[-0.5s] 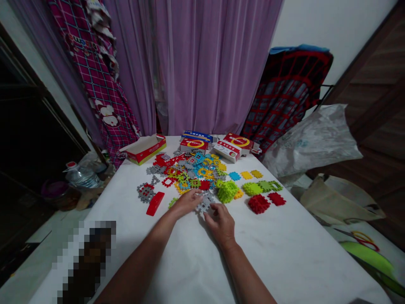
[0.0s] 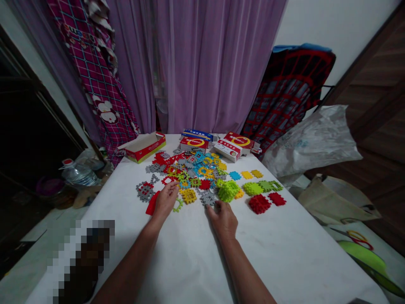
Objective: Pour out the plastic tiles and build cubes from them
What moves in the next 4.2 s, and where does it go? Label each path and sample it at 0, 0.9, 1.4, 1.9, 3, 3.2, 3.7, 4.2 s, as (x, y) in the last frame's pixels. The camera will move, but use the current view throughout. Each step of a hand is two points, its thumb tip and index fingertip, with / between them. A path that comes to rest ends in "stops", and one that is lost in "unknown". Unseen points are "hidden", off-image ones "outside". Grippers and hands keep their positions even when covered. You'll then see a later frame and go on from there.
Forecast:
gray square plastic tile: (157, 167) hidden hidden (156, 171) (205, 199) stops
left hand: (179, 187)/(179, 184) (161, 174)/(159, 168) (160, 173)/(159, 167) (155, 169)/(157, 167) (204, 194)/(201, 191) (205, 195)/(201, 193) (208, 195)/(201, 194) (185, 188)/(182, 186)

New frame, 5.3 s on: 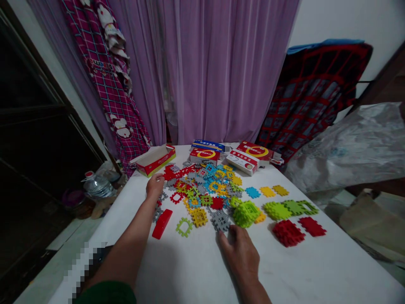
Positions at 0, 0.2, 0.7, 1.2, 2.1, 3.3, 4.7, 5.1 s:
gray square plastic tile: hidden hidden hidden (166, 188) (215, 222) (219, 223) (221, 220) (221, 220)
left hand: (164, 178)/(164, 175) (170, 186)/(170, 182) (160, 182)/(159, 179) (167, 187)/(164, 187) (209, 216)/(204, 224) (212, 224)/(207, 225) (187, 211)/(187, 210) (187, 212)/(186, 211)

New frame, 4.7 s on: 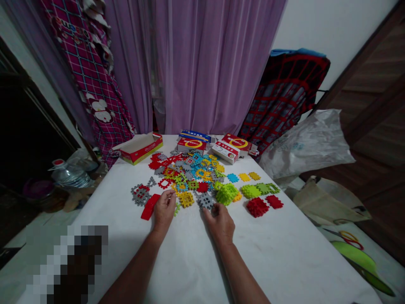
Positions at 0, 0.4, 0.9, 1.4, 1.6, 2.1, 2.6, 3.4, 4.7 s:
gray square plastic tile: hidden hidden hidden hidden hidden (193, 181) (204, 203) (203, 204) (206, 201)
left hand: (176, 194)/(175, 194) (175, 195)/(174, 194) (182, 173)/(183, 170) (190, 167)/(188, 163) (189, 165)/(188, 164) (193, 182)/(189, 186) (200, 207)/(197, 209) (195, 198)/(198, 199) (179, 190)/(179, 188)
right hand: (206, 208)/(212, 208) (205, 210)/(212, 208) (213, 206)/(213, 209) (214, 206)/(211, 211) (214, 206)/(211, 211) (214, 206)/(211, 208) (210, 213)/(210, 203) (207, 217)/(209, 209) (207, 209)/(213, 204)

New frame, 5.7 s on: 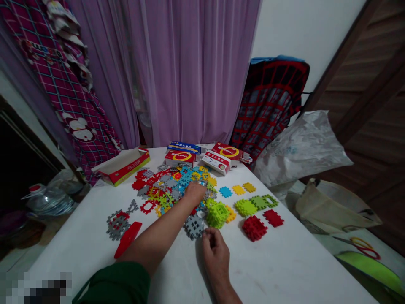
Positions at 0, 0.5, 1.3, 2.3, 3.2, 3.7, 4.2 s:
gray square plastic tile: hidden hidden hidden (183, 239) (191, 231) (189, 236) (194, 226)
left hand: (202, 194)/(202, 193) (206, 198)/(202, 192) (194, 195)/(194, 192) (184, 230)/(180, 237) (183, 230)/(186, 222) (186, 229)/(191, 222) (165, 220)/(167, 214)
right hand: (204, 234)/(203, 234) (204, 234)/(202, 234) (203, 234)/(201, 235) (192, 253)/(192, 237) (196, 248)/(198, 238) (192, 250)/(195, 239) (197, 235)/(204, 228)

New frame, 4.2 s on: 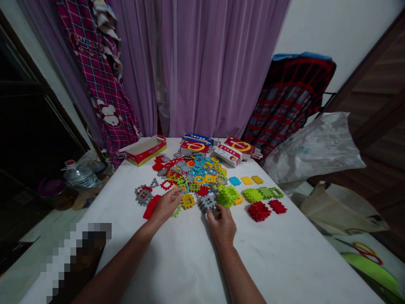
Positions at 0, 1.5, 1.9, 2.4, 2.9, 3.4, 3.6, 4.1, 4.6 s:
gray square plastic tile: (221, 181) (219, 178) (196, 176) (200, 206) (205, 204) (208, 202) stops
left hand: (184, 194)/(184, 191) (214, 177)/(215, 176) (200, 177)/(197, 176) (203, 209)/(207, 199) (201, 199)/(199, 202) (203, 200)/(200, 205) (200, 196)/(198, 201) (182, 196)/(183, 200) (176, 185)/(177, 189)
right hand: (209, 209)/(214, 205) (224, 208)/(220, 209) (220, 209)/(217, 208) (205, 212)/(204, 206) (211, 208)/(211, 205) (206, 212)/(211, 208) (211, 210)/(214, 207) stops

